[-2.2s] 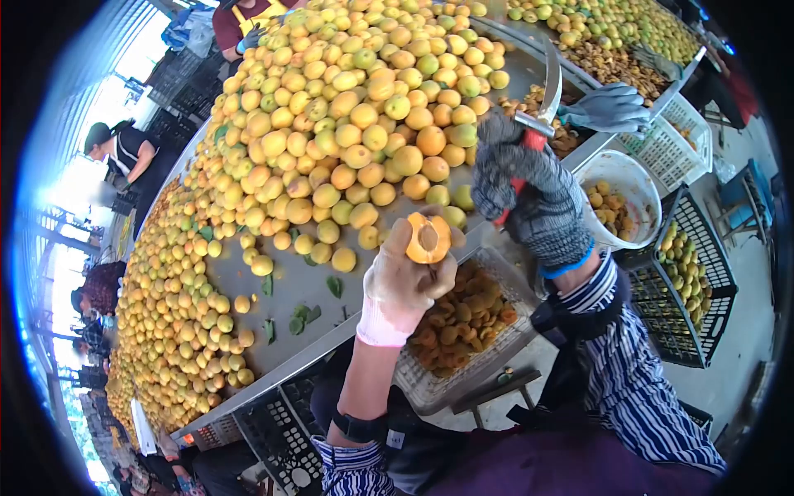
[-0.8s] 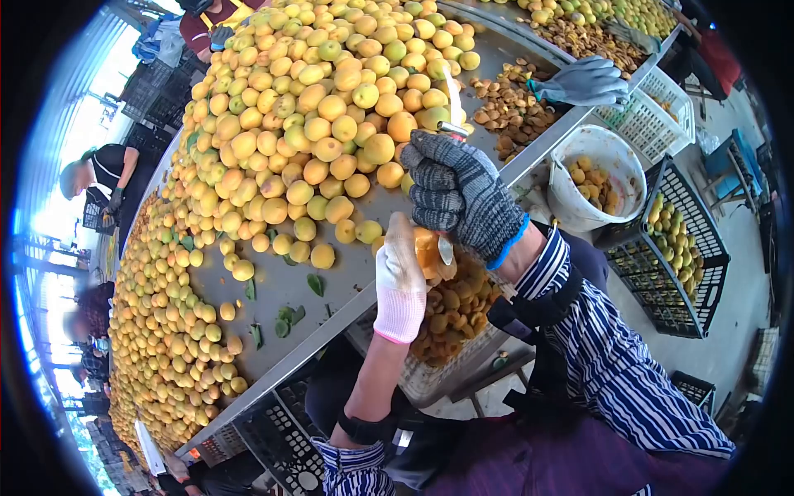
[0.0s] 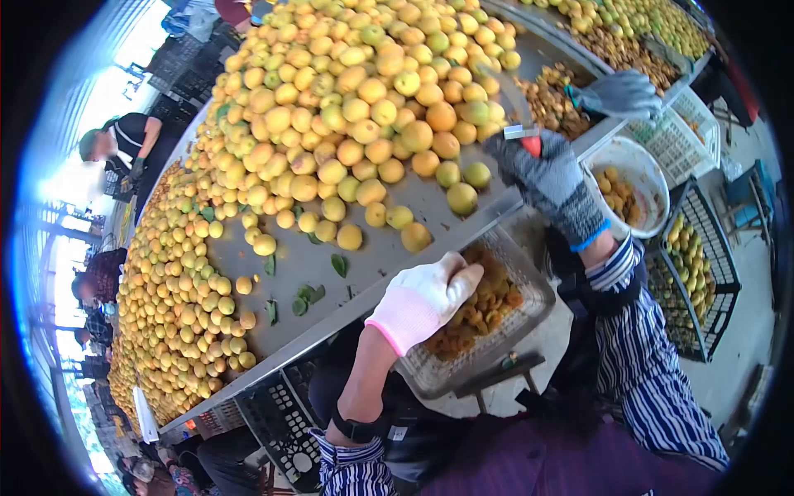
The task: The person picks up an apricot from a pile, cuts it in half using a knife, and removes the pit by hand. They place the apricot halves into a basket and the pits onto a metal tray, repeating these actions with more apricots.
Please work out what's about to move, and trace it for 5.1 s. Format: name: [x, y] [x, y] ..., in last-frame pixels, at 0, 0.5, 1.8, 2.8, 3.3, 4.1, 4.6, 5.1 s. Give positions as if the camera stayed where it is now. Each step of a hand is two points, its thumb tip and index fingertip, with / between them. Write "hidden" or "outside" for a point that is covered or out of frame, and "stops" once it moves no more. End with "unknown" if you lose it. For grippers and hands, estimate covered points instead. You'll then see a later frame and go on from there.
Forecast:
curved knife with red handle: [525, 135] [564, 107] [636, 107] [649, 112] [676, 125] [450, 169] [408, 195] [435, 193]
yellow apricot: [350, 237] [350, 237] [350, 237] [350, 237] [350, 237] [301, 266] [366, 218] [389, 217]
left hand: [475, 267]/[460, 270] [460, 282]/[456, 275] [464, 279]/[460, 270] [497, 293]/[494, 295] [590, 105]/[545, 67] [331, 271]/[305, 263] [384, 238]/[355, 203] [393, 215]/[399, 205]
right hand: [493, 146]/[492, 147] [528, 114]/[519, 118] [616, 104]/[596, 97] [630, 94]/[613, 85] [665, 103]/[653, 94] [427, 190]/[423, 191] [384, 218]/[389, 231] [410, 223]/[412, 200]

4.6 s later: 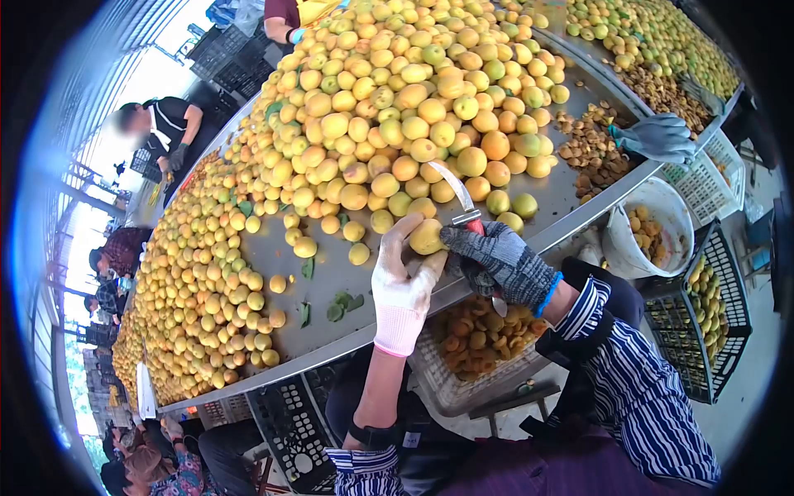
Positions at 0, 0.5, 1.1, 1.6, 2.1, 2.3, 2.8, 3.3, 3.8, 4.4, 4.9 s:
curved knife with red handle: [469, 219] [496, 221] [491, 240] [492, 245] [482, 249] [491, 248] [487, 251] [492, 240] [485, 226] stops
yellow apricot: [426, 236] [448, 238] [429, 211] [433, 212] [441, 216] [447, 220] [456, 216] [471, 223] [469, 218] [478, 218] [478, 213]
left hand: [441, 257]/[418, 220] [455, 237]/[456, 227] [413, 207]/[427, 194] [433, 208]/[432, 197] [418, 203]/[448, 211] [436, 205]/[449, 221] [437, 197]/[472, 218] [460, 214]/[462, 214] [480, 210]/[464, 213] [480, 212]/[472, 211] [478, 208]/[469, 206]
right hand: [446, 239]/[446, 251] [471, 246]/[473, 224] [489, 258]/[496, 249] [490, 262]/[497, 257] [483, 264]/[492, 258] [491, 263]/[498, 256] [486, 266]/[496, 258] [493, 255]/[498, 244] [487, 248]/[489, 200] [491, 240]/[486, 221] [490, 239]/[480, 217]

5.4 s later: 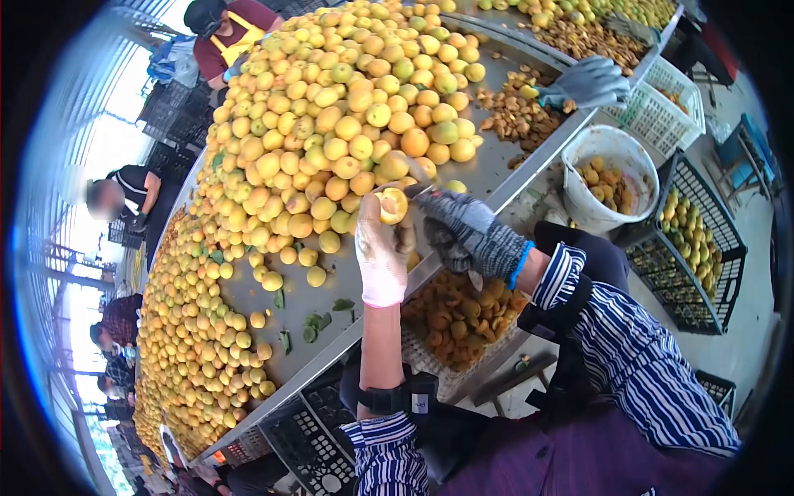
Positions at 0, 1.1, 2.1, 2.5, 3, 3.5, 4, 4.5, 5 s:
curved knife with red handle: [422, 188] [519, 142] [481, 147] [438, 220] [453, 177] [499, 132] [653, 110] [674, 120] [642, 106]
yellow apricot: [392, 206] [478, 255] [445, 234] [432, 236] [416, 223] [410, 224] hidden hidden hidden
yellow apricot half: [395, 165] [528, 96] [528, 96] [528, 96] [528, 96] [528, 96] [528, 96] [529, 94] [538, 275]
left hand: [365, 197]/[397, 193] [496, 263]/[453, 202] [413, 205]/[451, 216] [407, 209]/[437, 223] [382, 205]/[409, 200] [410, 213]/[427, 211] [547, 269]/[538, 254] [531, 99]/[526, 89] [542, 274]/[532, 263]
right hand: [424, 199]/[416, 204] [480, 150]/[456, 142] [450, 155]/[442, 152] [444, 240]/[442, 213] [428, 204]/[438, 207] [474, 142]/[478, 153] [637, 103]/[636, 104] [664, 115]/[649, 105] [626, 107]/[612, 102]

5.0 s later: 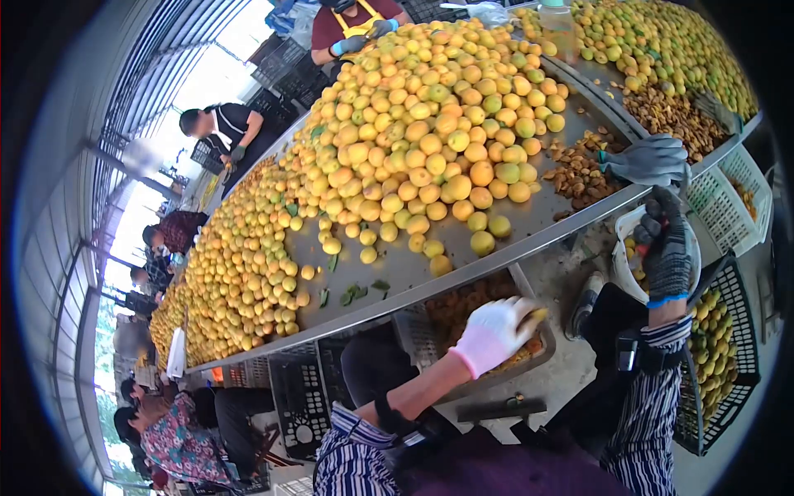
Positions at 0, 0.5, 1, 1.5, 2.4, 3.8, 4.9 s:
curved knife with red handle: [680, 196] [487, 165] [456, 204] [442, 211] [442, 217] [430, 249] [431, 249]
yellow-orange apricot: [418, 226] [415, 225] [421, 217] [433, 234] [424, 237] [404, 239] [418, 238]
left hand: [535, 316]/[532, 305] [411, 233]/[396, 226] [414, 227]/[405, 204] [391, 225]/[414, 220] [390, 228]/[415, 221] [382, 222]/[398, 225] [392, 218]/[408, 228]
right hand: [662, 194]/[653, 186] [485, 177]/[477, 180] [441, 214]/[445, 221] [429, 216]/[436, 231] [427, 233]/[430, 228] [429, 263]/[437, 261] [430, 263]/[440, 259]

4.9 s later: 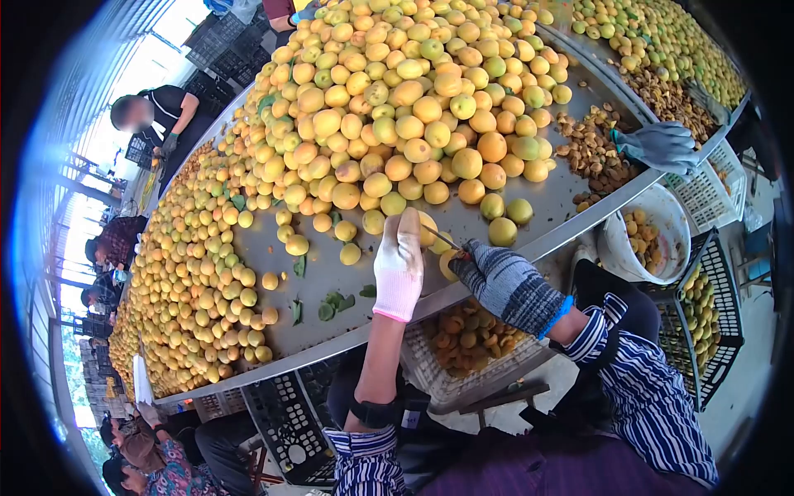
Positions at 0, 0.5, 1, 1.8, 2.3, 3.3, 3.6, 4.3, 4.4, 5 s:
curved knife with red handle: [457, 249] [453, 247] hidden hidden [467, 227] [569, 169] [618, 140] [560, 177] [562, 153] [592, 142]
yellow-orange apricot: [421, 229] [422, 221] [427, 226] [442, 217] [453, 210] [450, 243] [507, 257] [512, 279] [516, 278] [506, 247]
left hand: [402, 211]/[415, 220] [386, 205]/[425, 210] [418, 233]/[411, 213] [445, 203]/[432, 192] [444, 214]/[443, 203] [416, 215]/[468, 223] [477, 220]/[526, 232] [495, 241]/[508, 257] [502, 254]/[503, 255] [481, 217]/[507, 226]
right hand: [459, 268]/[468, 261] [455, 267]/[463, 259] [464, 264]/[462, 257] [465, 242]/[464, 229] [466, 230]/[458, 222] [546, 196]/[522, 178] [570, 130]/[530, 116] [503, 194]/[478, 187] [521, 162]/[491, 168] [556, 133]/[534, 141]

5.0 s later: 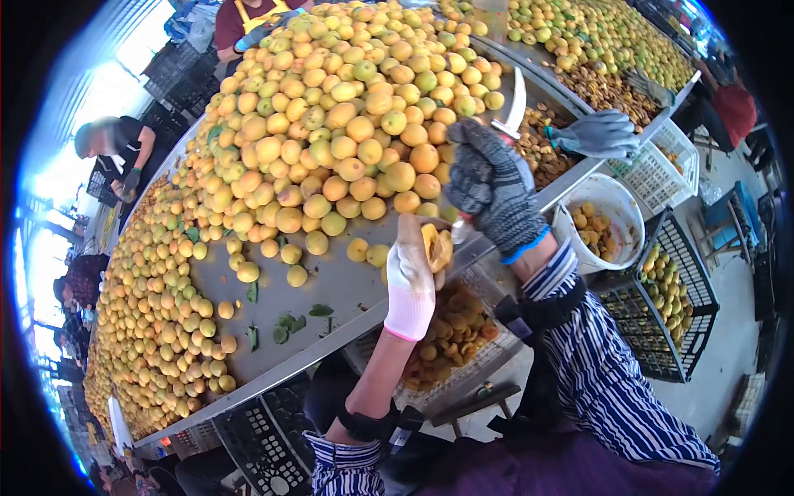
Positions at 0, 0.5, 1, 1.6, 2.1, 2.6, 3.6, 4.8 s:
curved knife with red handle: [506, 133] [425, 204] [439, 229] [581, 121] [475, 165] [417, 205] [378, 261] [381, 260]
yellow-orange apricot: [393, 274] [393, 274] [393, 274] [393, 274] [398, 254] [384, 232] [312, 243] [336, 236]
left hand: [405, 220]/[436, 227] [386, 228]/[391, 219] [404, 243]/[407, 234] [432, 308]/[413, 309] [413, 260]/[389, 257] [392, 256]/[375, 215] [297, 243]/[304, 221] [319, 234]/[334, 232]
right hand: [470, 130]/[448, 141] [402, 240]/[405, 220] [427, 254]/[426, 240] [552, 120]/[549, 115] [466, 177]/[463, 181] [403, 226]/[403, 230] [382, 275]/[380, 275] [382, 278]/[396, 269]

